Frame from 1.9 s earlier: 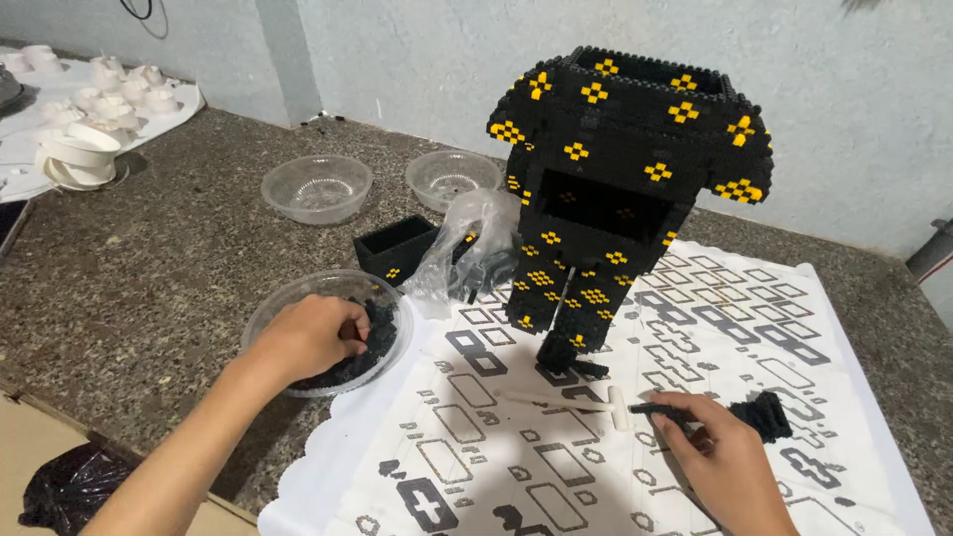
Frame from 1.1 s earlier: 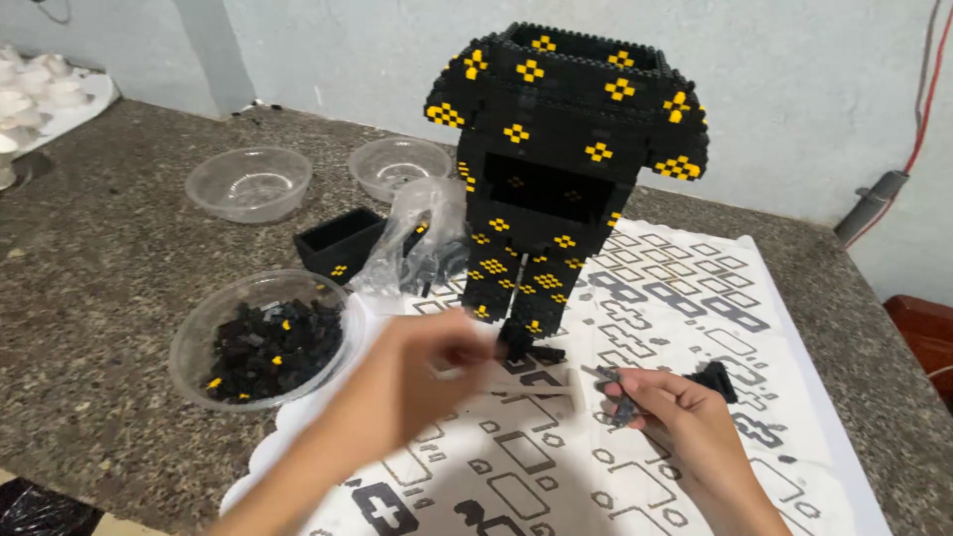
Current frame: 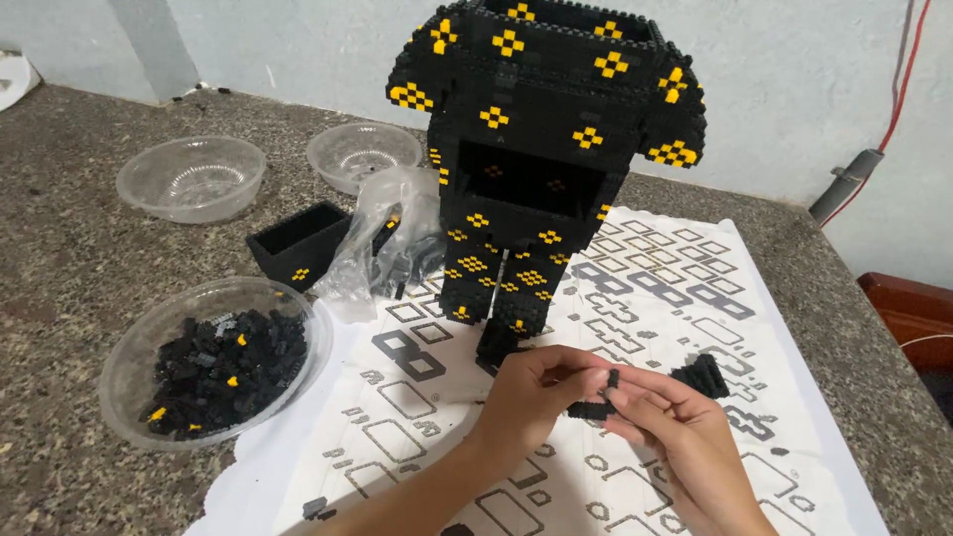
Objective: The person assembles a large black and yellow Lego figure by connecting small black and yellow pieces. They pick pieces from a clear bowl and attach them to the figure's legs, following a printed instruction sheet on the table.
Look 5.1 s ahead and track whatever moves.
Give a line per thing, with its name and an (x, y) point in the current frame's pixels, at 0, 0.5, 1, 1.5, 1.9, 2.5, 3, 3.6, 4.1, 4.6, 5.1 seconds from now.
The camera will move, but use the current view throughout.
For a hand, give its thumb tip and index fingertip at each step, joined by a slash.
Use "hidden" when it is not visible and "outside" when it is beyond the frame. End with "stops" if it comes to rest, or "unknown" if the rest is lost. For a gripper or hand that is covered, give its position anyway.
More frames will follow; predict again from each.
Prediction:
small black Lego sub-assembly: (596, 402) (594, 405) (593, 406) (592, 406) (592, 409) (605, 435) stops
small white plastic hammer: hidden hidden hidden hidden hidden (562, 391) (589, 401) (607, 406) (590, 413) (612, 427) (600, 418)
left hand: (602, 374)/(607, 372) (602, 375)/(610, 370) (604, 374)/(609, 369) (605, 373)/(609, 371) (604, 375)/(607, 374) (541, 396)/(549, 397) (579, 398)/(564, 426) (608, 410)/(607, 420) (590, 422)/(586, 429) (613, 424)/(574, 456) (605, 416)/(551, 437)
right hand: (615, 398)/(608, 370) (612, 398)/(605, 375) (611, 399)/(606, 377) (610, 398)/(608, 377) (609, 401)/(608, 378) (602, 412)/(589, 401) (610, 420)/(601, 404) (599, 420)/(602, 419) (612, 452)/(594, 394) stops

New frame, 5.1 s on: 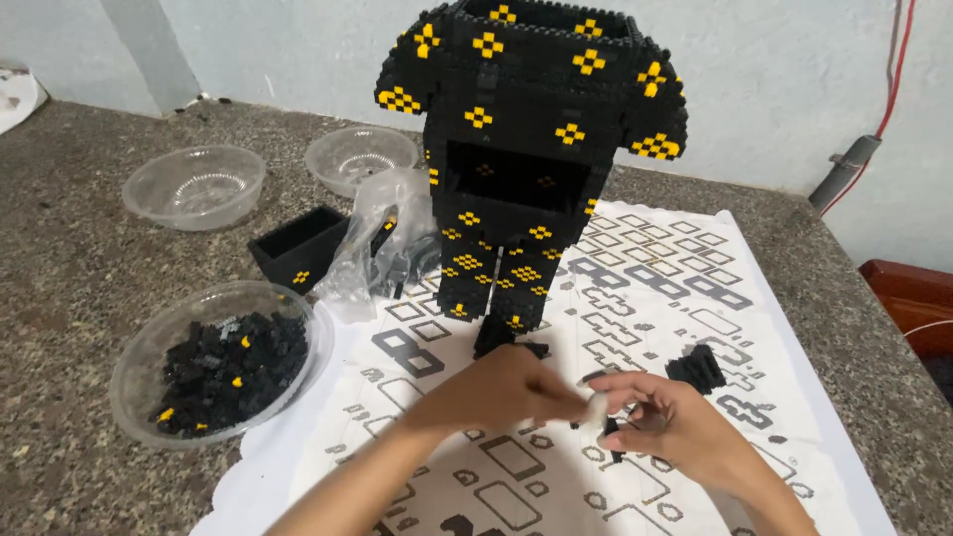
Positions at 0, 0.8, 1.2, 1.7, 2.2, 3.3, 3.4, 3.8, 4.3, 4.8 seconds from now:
small white plastic hammer: (590, 409) (599, 395) (592, 385) (581, 404) (566, 370) (559, 403) stops
left hand: (595, 408)/(543, 430) (594, 403)/(601, 403) (589, 386)/(597, 384) (587, 411)/(586, 407) (540, 394)/(566, 379) (268, 381)/(288, 340) (256, 382)/(283, 345) (267, 379)/(275, 359) (260, 369)/(254, 373) (266, 363)/(274, 355)
right hand: (607, 441)/(589, 391) (602, 440)/(589, 399) (599, 441)/(589, 402) (601, 443)/(586, 394) (600, 446)/(586, 391) (602, 423)/(577, 386) stops

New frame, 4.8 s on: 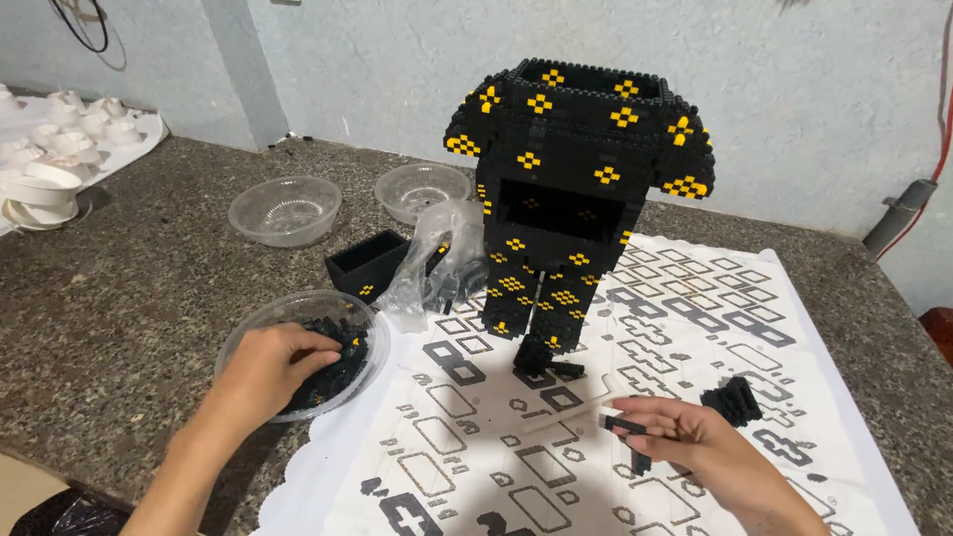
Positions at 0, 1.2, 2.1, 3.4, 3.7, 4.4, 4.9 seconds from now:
small black Lego sub-assembly: (631, 435) (613, 435) (606, 436) (615, 425) stops
left hand: (336, 357)/(342, 352) (606, 440)/(608, 418) (411, 400)/(426, 348) (614, 399)/(623, 389) stops
right hand: (630, 440)/(609, 405) (614, 460)/(609, 467) (611, 446)/(604, 416) (635, 416)/(633, 401) stops

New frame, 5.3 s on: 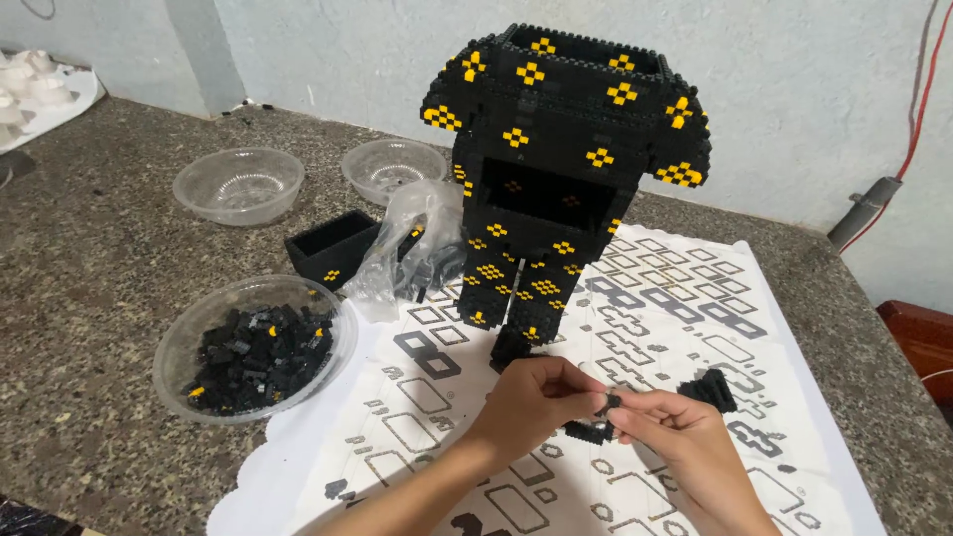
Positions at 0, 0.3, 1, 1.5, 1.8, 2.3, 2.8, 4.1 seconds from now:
small black Lego sub-assembly: (594, 426) (594, 429) (589, 446) stops
small white plastic hammer: hidden hidden (585, 381) (586, 371) (598, 383) (599, 403) (596, 407) (593, 413)
left hand: (602, 401)/(602, 397) (606, 405)/(602, 394) (574, 404)/(560, 394) (560, 369)/(556, 390) (579, 382)/(572, 391) (595, 397)/(555, 424) (583, 404)/(570, 414) (588, 406)/(529, 419)
right hand: (611, 415)/(612, 398) (614, 418)/(610, 399) (594, 434)/(591, 418) (595, 462)/(596, 423) (595, 461)/(597, 379) (597, 468)/(595, 379) stops

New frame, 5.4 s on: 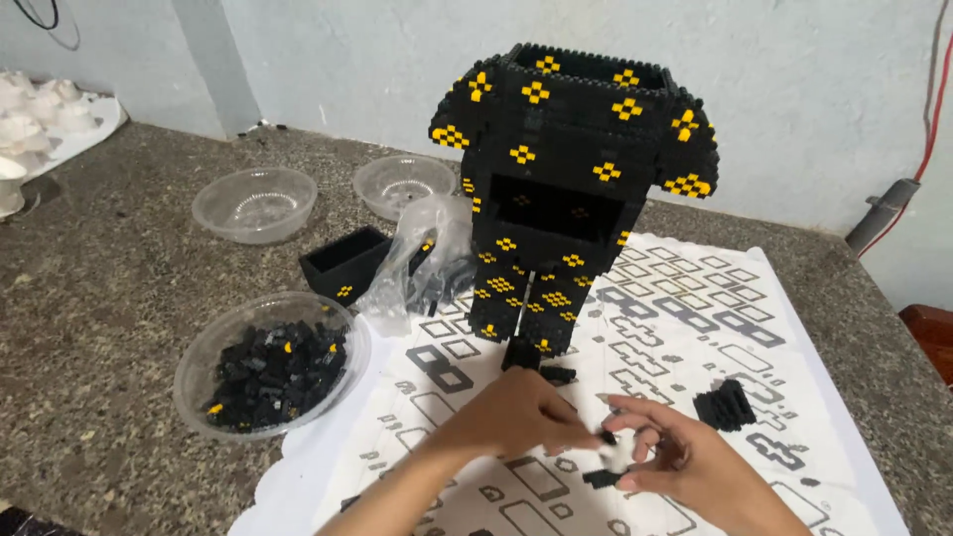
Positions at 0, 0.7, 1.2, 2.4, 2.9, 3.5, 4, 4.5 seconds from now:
small black Lego sub-assembly: (606, 469) (614, 441) (628, 453) (630, 398) (633, 396) (635, 401) (642, 388) (644, 387)
small white plastic hammer: (610, 450) (606, 370) hidden hidden hidden hidden (592, 423) (592, 423)
left hand: (601, 440)/(585, 451) (577, 383)/(601, 362) (617, 413)/(618, 423) (616, 433)/(600, 412) (614, 429)/(606, 405) (612, 430)/(617, 402) (321, 375)/(346, 334) (317, 376)/(325, 360)
right hand: (620, 485)/(607, 399) (631, 467)/(646, 371) (646, 446)/(624, 381) (634, 432)/(630, 413) (637, 425)/(625, 401) (634, 436)/(622, 406) (642, 417)/(630, 392) (643, 415)/(633, 389)

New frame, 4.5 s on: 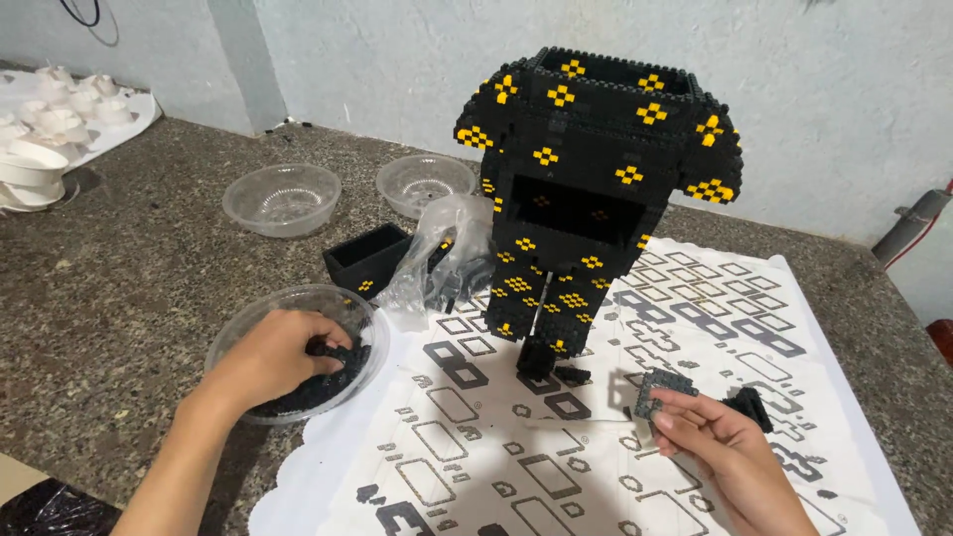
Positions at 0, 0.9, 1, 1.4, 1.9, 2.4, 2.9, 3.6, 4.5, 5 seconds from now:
tiny black Lego brick: hidden hidden hidden hidden (337, 334) (470, 348) (620, 365) (650, 386) (660, 395) hidden
left hand: (339, 368)/(347, 352) (352, 352)/(353, 349) (354, 349)/(348, 350) (347, 351)/(350, 350) (327, 348)/(348, 332) (675, 445)/(636, 457) (631, 370)/(632, 365) (646, 379)/(650, 383) (661, 400)/(655, 389) (652, 390)/(654, 382)
right hand: (659, 419)/(649, 393) (662, 421)/(650, 394) (660, 421)/(649, 395) (649, 423)/(638, 397) (651, 427)/(639, 401) (653, 440)/(644, 400) (659, 417)/(649, 401) (664, 417)/(642, 403) (666, 410)/(654, 397) (673, 407)/(662, 393)

